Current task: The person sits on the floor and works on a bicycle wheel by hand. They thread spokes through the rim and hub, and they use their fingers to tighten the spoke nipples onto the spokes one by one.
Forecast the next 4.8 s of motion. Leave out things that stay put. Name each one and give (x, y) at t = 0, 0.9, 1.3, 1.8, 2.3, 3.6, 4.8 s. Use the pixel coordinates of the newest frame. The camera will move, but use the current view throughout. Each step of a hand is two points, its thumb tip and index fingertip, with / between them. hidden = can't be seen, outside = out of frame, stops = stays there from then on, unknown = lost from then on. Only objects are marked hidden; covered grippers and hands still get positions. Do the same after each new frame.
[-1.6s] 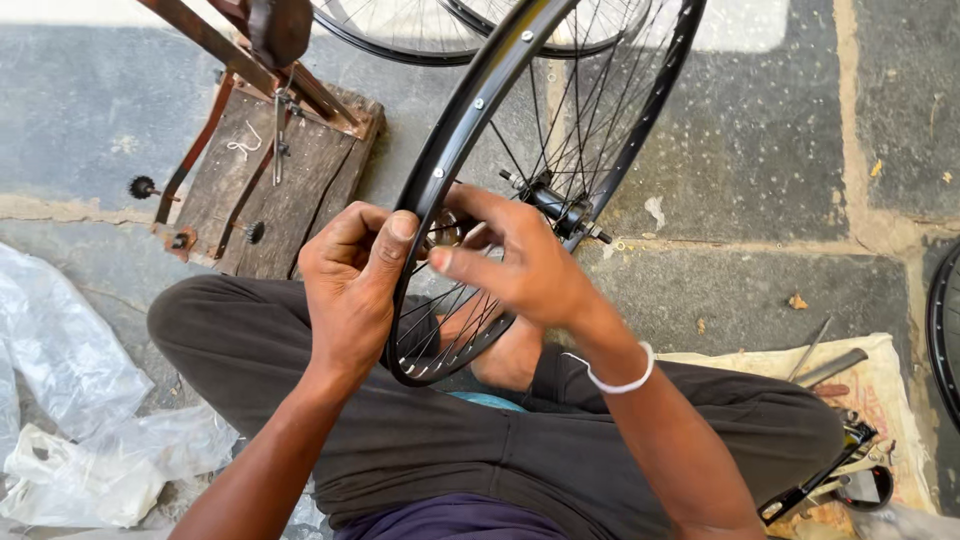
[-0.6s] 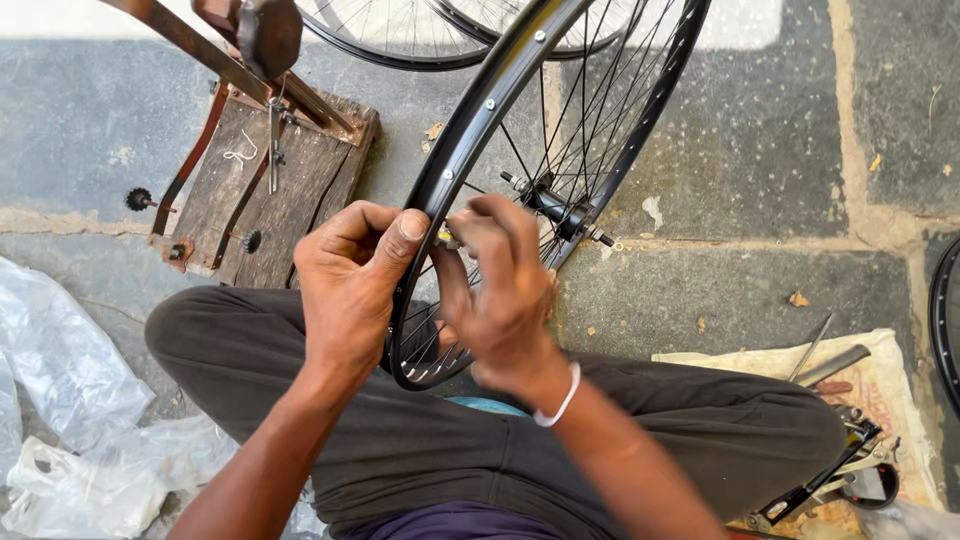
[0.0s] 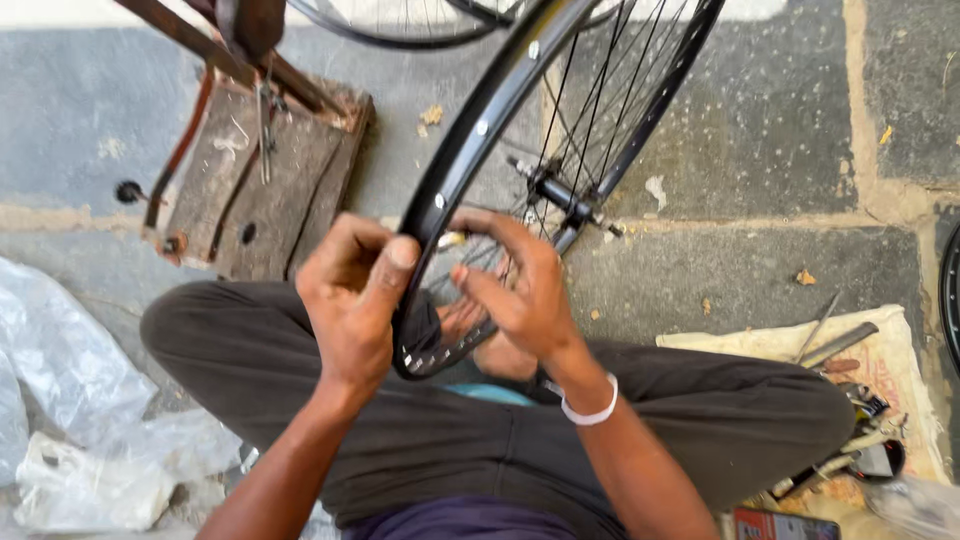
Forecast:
small round metal spoke wrench: (451, 240) (462, 229) (438, 258) (449, 257) (470, 218) (447, 267) hidden
left hand: (407, 236)/(397, 252) (405, 242)/(401, 216) (403, 239)/(401, 239) (421, 244)/(430, 239) (405, 156)/(427, 211) (398, 251)/(406, 260) (406, 223)/(412, 221)
right hand: (457, 260)/(453, 219) (453, 264)/(467, 230) (435, 259)/(444, 233) (435, 267)/(458, 243) (467, 253)/(488, 228) (446, 261)/(451, 242) (428, 254)/(442, 232)

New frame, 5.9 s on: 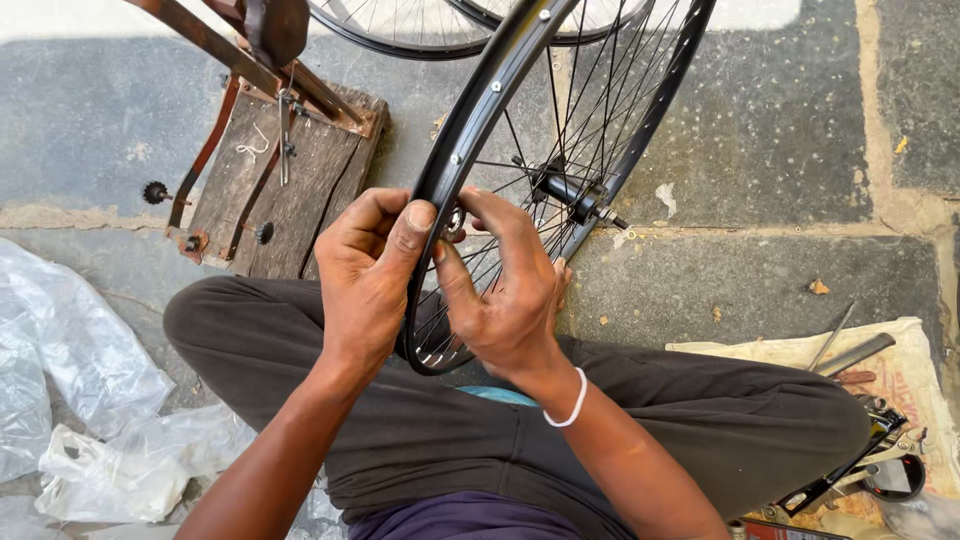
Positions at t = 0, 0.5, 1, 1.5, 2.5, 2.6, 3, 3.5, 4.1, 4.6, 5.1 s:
black spoked bicycle wheel: (562, 189) (566, 198) (561, 201) (561, 210) (568, 196) (562, 198) (561, 194) (564, 204) (562, 189) stops
small round metal spoke wrench: (453, 224) (458, 225) (461, 239) (524, 221) (478, 245) (472, 233) (470, 237) (476, 232) (441, 250) (469, 247) (455, 238)
left hand: (423, 212)/(429, 205) (422, 212)/(430, 210) (426, 226)/(422, 225) (438, 196)/(413, 244) (440, 234)/(449, 220) (439, 237)/(452, 223) (439, 224)/(450, 218) (443, 204)/(452, 223) (412, 236)/(411, 248) (439, 236)/(442, 226) (432, 228)/(440, 220)
right hand: (435, 246)/(463, 191) (438, 242)/(450, 221) (449, 230)/(456, 205) (502, 241)/(527, 211) (454, 240)/(477, 216) (450, 256)/(474, 231) (457, 239)/(482, 219) (454, 263)/(477, 237) (451, 283)/(442, 223) (451, 248)/(481, 231) (443, 266)/(464, 240)

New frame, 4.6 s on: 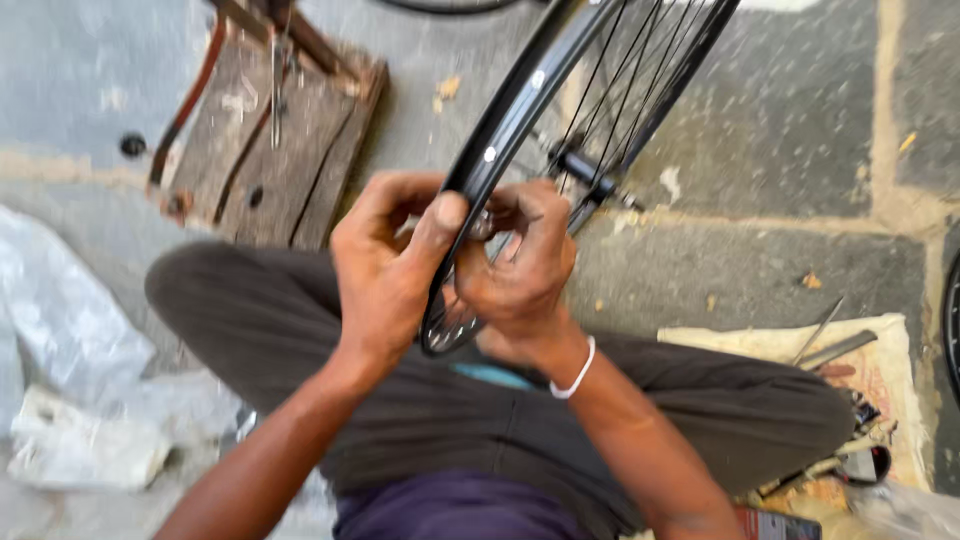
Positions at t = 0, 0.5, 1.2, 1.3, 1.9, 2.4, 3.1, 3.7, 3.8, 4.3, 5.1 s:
black spoked bicycle wheel: (581, 170) (578, 166) (579, 163) (582, 163) (587, 160) (577, 170) (586, 167) (601, 190) (598, 182) (596, 172) (586, 169)
small round metal spoke wrench: (480, 225) (467, 214) (466, 211) (469, 210) (466, 217) (524, 199) (480, 236) (478, 247) (486, 235) (480, 217) (455, 214)
left hand: (453, 212)/(453, 201) (445, 203)/(451, 195) (438, 199)/(431, 205) (439, 199)/(431, 206) (442, 204)/(436, 200) (446, 173)/(444, 227) (451, 212)/(460, 216) (456, 217)/(453, 216) (456, 216)/(455, 224) (449, 196)/(452, 195) (424, 200)/(415, 201)
right hand: (460, 225)/(494, 209) (452, 243)/(477, 218) (443, 244)/(446, 189) (446, 243)/(446, 189) (456, 221)/(475, 198) (505, 220)/(527, 182) (463, 251)/(490, 200) (472, 232)/(476, 202) (482, 253)/(479, 208) (462, 209)/(483, 187) (463, 247)/(448, 179)

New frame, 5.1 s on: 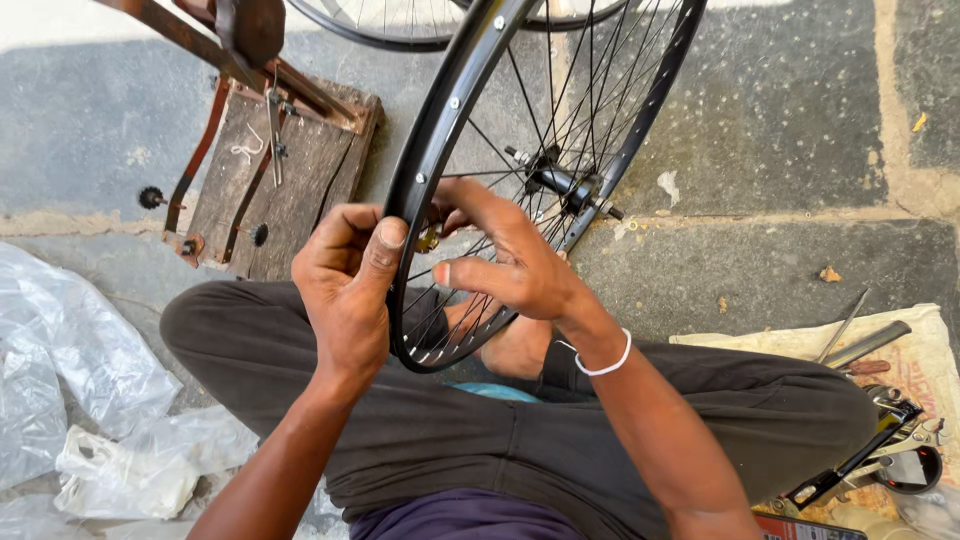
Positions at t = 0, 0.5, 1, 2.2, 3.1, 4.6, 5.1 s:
small round metal spoke wrench: (429, 237) (460, 237) hidden (449, 216) (449, 207) (456, 205) (466, 209)
left hand: (395, 228)/(392, 228) (406, 226)/(429, 229) (422, 225)/(434, 212) (413, 200)/(406, 217) (405, 189)/(407, 198) (426, 188)/(436, 197) (406, 204)/(381, 254)
right hand: (441, 269)/(419, 203) (447, 250)/(455, 210) (448, 247)/(451, 209) (458, 253)/(444, 184) (438, 227)/(455, 195) (439, 223)/(465, 194) (462, 237)/(475, 197)

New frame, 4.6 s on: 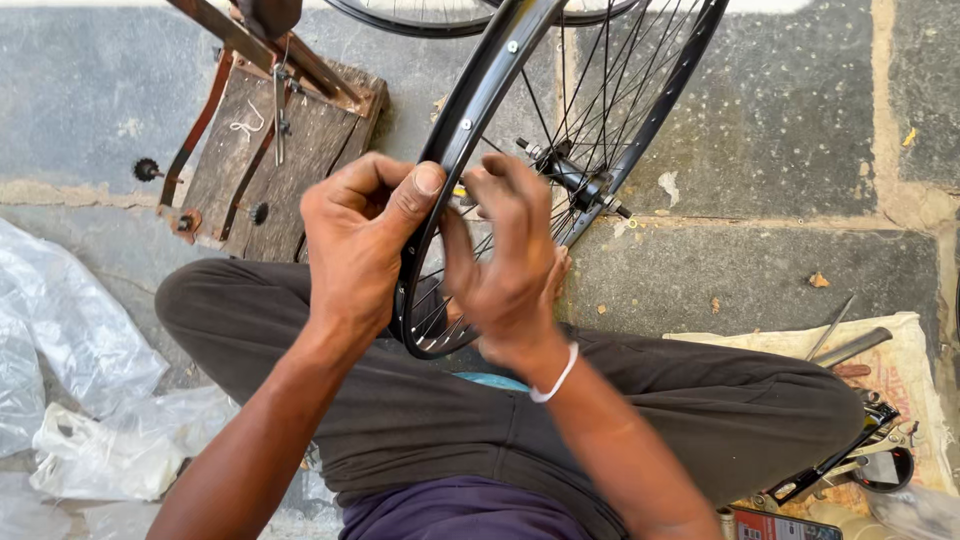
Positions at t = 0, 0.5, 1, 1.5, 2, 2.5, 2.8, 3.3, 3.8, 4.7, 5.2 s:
black spoked bicycle wheel: (569, 175) (563, 177) (570, 176) (572, 167) (566, 165) (572, 159) (539, 175) (558, 185) stops
small round metal spoke wrench: (462, 193) (470, 199) (449, 232) (456, 227) (450, 222) (447, 211) (481, 197) (450, 229) (463, 227) (471, 218) (502, 208)
left hand: (435, 175)/(442, 186) (415, 190)/(386, 239) (422, 223)/(419, 228) (426, 217)/(438, 224) (428, 216)/(434, 209) (417, 197)/(422, 199) (404, 130)/(422, 194) (422, 200)/(424, 215) (433, 206)/(429, 218) (429, 217)/(422, 228) (415, 171)/(415, 227)
right hand: (445, 211)/(472, 182) (465, 226)/(480, 187) (440, 257)/(441, 210) (457, 246)/(465, 198) (448, 247)/(457, 206) (436, 231)/(461, 200) (470, 222)/(491, 202) (451, 242)/(445, 192) (461, 243)/(460, 192) (449, 234)/(460, 198) (482, 223)/(497, 203)

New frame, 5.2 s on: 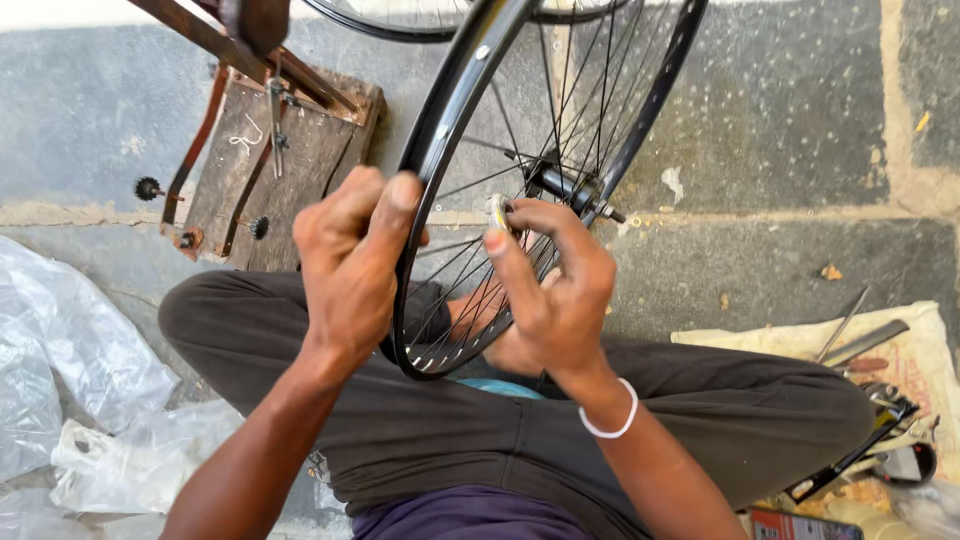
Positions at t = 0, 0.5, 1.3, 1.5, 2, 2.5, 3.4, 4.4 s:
small round metal spoke wrench: (501, 216) (437, 229) hidden hidden hidden (484, 205) (469, 238) (442, 238)
left hand: (411, 180)/(412, 236) (404, 210)/(401, 216) (427, 214)/(433, 209) (428, 212)/(437, 214) (404, 204)/(418, 226) (426, 193)/(396, 248) (445, 205)/(459, 206) (410, 232)/(407, 240)
right hand: (481, 231)/(495, 210) (443, 255)/(423, 191) (456, 227)/(463, 214) (450, 241)/(458, 199) (431, 248)/(452, 219) (471, 226)/(482, 179) (454, 238)/(478, 226) (447, 285)/(436, 221)

